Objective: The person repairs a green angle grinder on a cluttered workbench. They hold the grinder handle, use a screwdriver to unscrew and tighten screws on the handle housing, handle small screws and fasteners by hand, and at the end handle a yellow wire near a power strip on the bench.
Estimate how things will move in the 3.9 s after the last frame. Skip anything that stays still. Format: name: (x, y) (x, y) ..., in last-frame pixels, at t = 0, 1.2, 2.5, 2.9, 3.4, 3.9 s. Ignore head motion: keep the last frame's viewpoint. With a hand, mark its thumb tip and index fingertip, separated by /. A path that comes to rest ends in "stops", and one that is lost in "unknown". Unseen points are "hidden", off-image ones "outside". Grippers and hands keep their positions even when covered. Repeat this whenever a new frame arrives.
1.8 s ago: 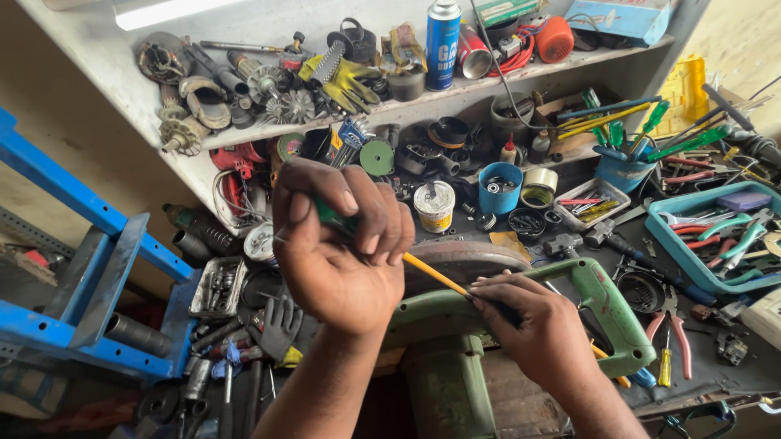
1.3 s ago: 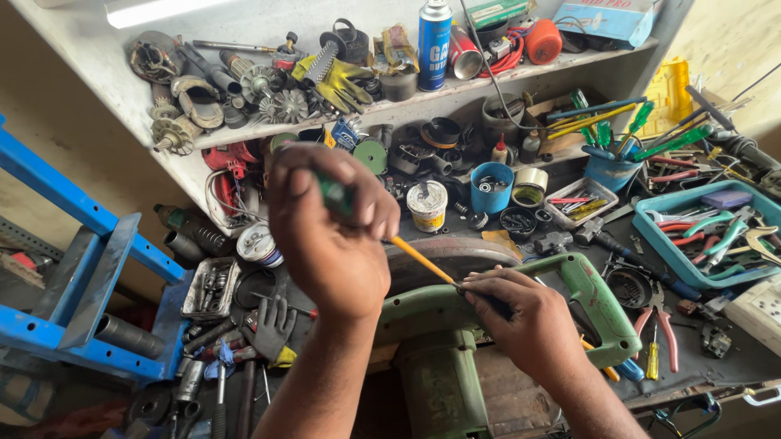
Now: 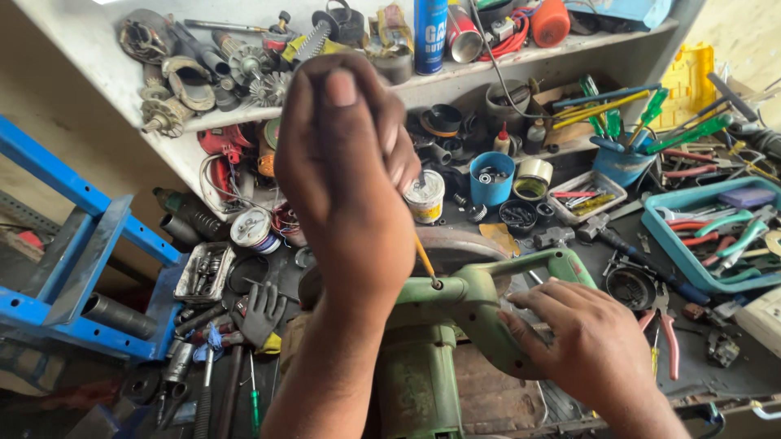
green chop saw: (442, 317) (419, 319) (419, 317) (431, 314) stops
screwdriver with green handle and yellow shaft: (414, 235) (432, 249) (423, 259) (426, 238) (424, 222) hidden
left hand: outside/(403, 66) (447, 282)/(448, 274) (446, 280)/(446, 279) stops
right hand: (505, 318)/(518, 297) (491, 102)/(468, 183) (400, 126)/(413, 187) (369, 83)/(390, 152) (427, 74)/(410, 146) (409, 82)/(407, 134)

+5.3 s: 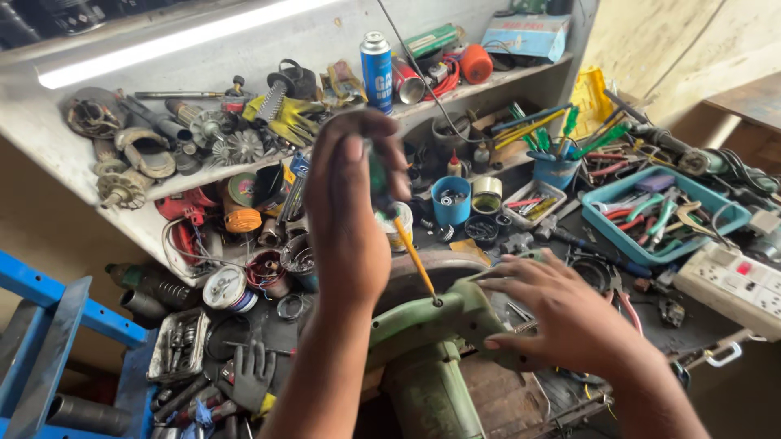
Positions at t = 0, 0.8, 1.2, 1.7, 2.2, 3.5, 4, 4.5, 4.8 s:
screwdriver with green handle and yellow shaft: (397, 224) (424, 213) (437, 209) (393, 215) (409, 225) (426, 235) (397, 230) (424, 249) (437, 232)
left hand: (346, 148)/(376, 165) (358, 125)/(385, 161) (364, 116)/(388, 162) (342, 153)/(365, 162) (343, 137)/(368, 173) (330, 169)/(351, 217) (315, 155)/(329, 195) (310, 189)/(340, 235) (388, 142)/(396, 190)
right hand: (487, 342)/(475, 277) (497, 333)/(491, 281) (499, 333)/(493, 284) (498, 333)/(491, 283) (498, 332)/(493, 281) (499, 334)/(492, 281) (498, 334)/(491, 282) (498, 335)/(494, 286) (500, 335)/(497, 287)

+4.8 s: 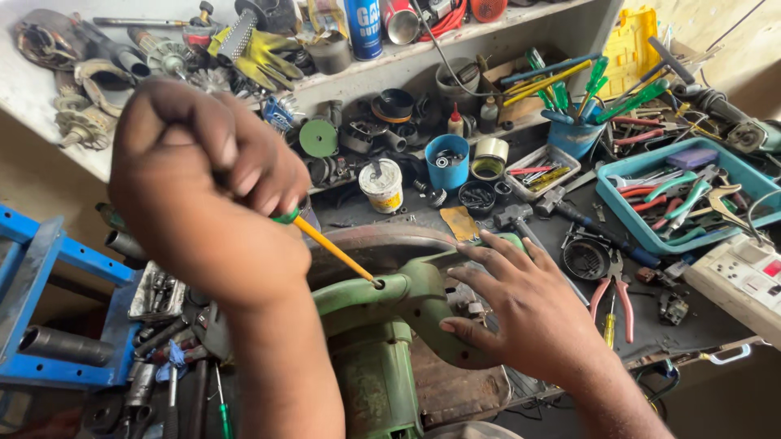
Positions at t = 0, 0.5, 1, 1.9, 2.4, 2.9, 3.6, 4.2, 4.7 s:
green chop saw: (394, 313) (397, 314) (396, 319) (405, 331) (406, 319) (412, 321) (404, 344) (378, 326) (401, 353)
screwdriver with green handle and yellow shaft: (297, 221) (303, 215) (331, 232) (348, 180) (301, 228) (34, 291) outside (265, 437) (265, 435)
left hand: (190, 86)/(242, 158) (213, 150)/(251, 175) (250, 152)/(263, 202) (274, 151)/(265, 231) (198, 149)/(239, 171) outside/(19, 287) outside/(340, 360) (351, 423)/(329, 364) (349, 426)/(329, 368)
right hand: (448, 326)/(456, 271) (448, 330)/(456, 275) (461, 383)/(468, 312) (467, 387)/(475, 340) (464, 380)/(468, 312) (479, 368)/(493, 309) (493, 379)/(510, 319) (500, 303)/(498, 314) (532, 327)/(532, 335)

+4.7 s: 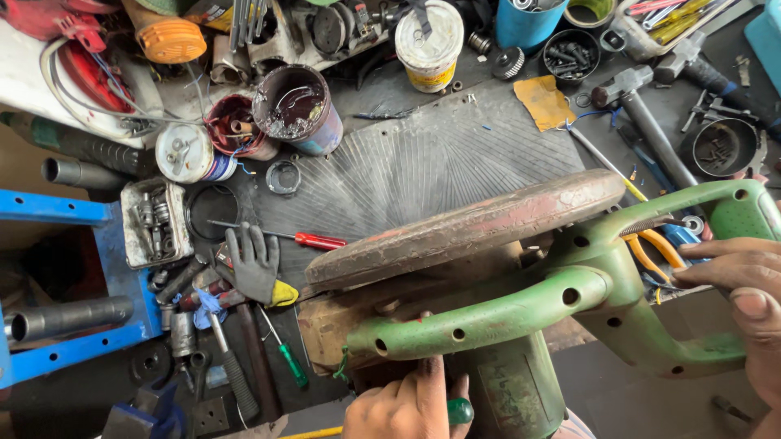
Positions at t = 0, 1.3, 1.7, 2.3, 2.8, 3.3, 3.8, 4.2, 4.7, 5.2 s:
green chop saw: (525, 320) (522, 293) (516, 296) (519, 305) (519, 305) (525, 291) (546, 314) stops
screwdriver with green handle and yellow shaft: (366, 427) (364, 431) (358, 432) (380, 409) (395, 415) (393, 403) outside (712, 391) outside (769, 84)
left hand: (457, 394)/(425, 339) outside outside/(408, 376) outside/(470, 363) (473, 434)/(467, 362) (446, 432)/(420, 385) outside/(749, 427) outside (740, 372)/(750, 341) (718, 373)/(725, 353)
right hand: (736, 289)/(688, 273) (748, 255)/(715, 253) outside/(769, 270) (661, 378)/(655, 365) (675, 402)/(617, 354) (654, 333)/(621, 310) (683, 327)/(680, 313) (753, 362)/(740, 326) outside (733, 150)/(728, 129)

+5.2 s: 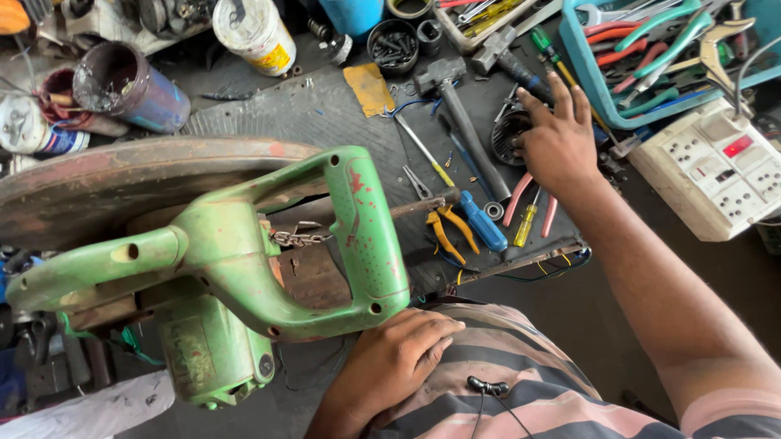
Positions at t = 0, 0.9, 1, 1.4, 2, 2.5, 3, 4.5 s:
small dark screws: hidden hidden hidden hidden (491, 221) (469, 279) (428, 303) hidden
left hand: (446, 345)/(455, 327) (454, 296)/(467, 280) (457, 297)/(470, 283) (433, 290)/(447, 282) (414, 258)/(438, 260) (410, 265)/(448, 258) (420, 285)/(439, 280) outside
right hand: (502, 137)/(499, 117) (511, 130)/(504, 124) (506, 133)/(505, 135) (494, 143)/(498, 143) (483, 214)/(480, 193) (475, 287)/(466, 270) (435, 312)/(435, 297) (406, 335)/(386, 319)

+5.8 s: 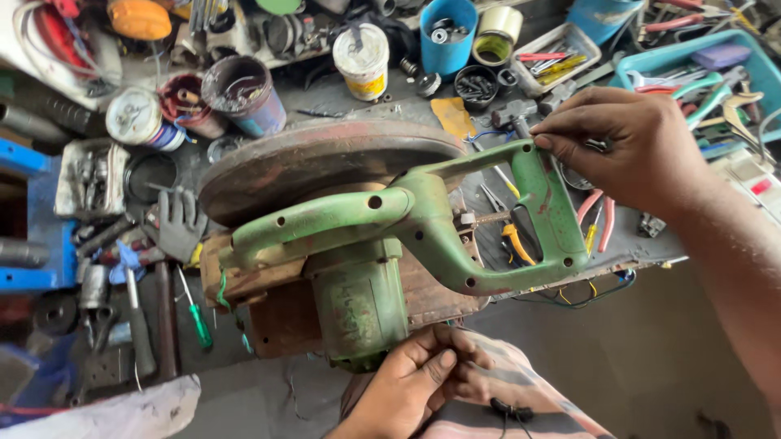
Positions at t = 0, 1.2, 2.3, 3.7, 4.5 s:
small dark screws: hidden hidden hidden (387, 324) (325, 316)
left hand: (451, 353)/(465, 347) (462, 305)/(466, 284) (467, 301)/(465, 285) (404, 315)/(401, 301) (323, 320)/(312, 315)
right hand: (549, 145)/(544, 128) (554, 139)/(522, 130) (561, 143)/(527, 141) (557, 136)/(553, 120) (444, 117)/(437, 111)

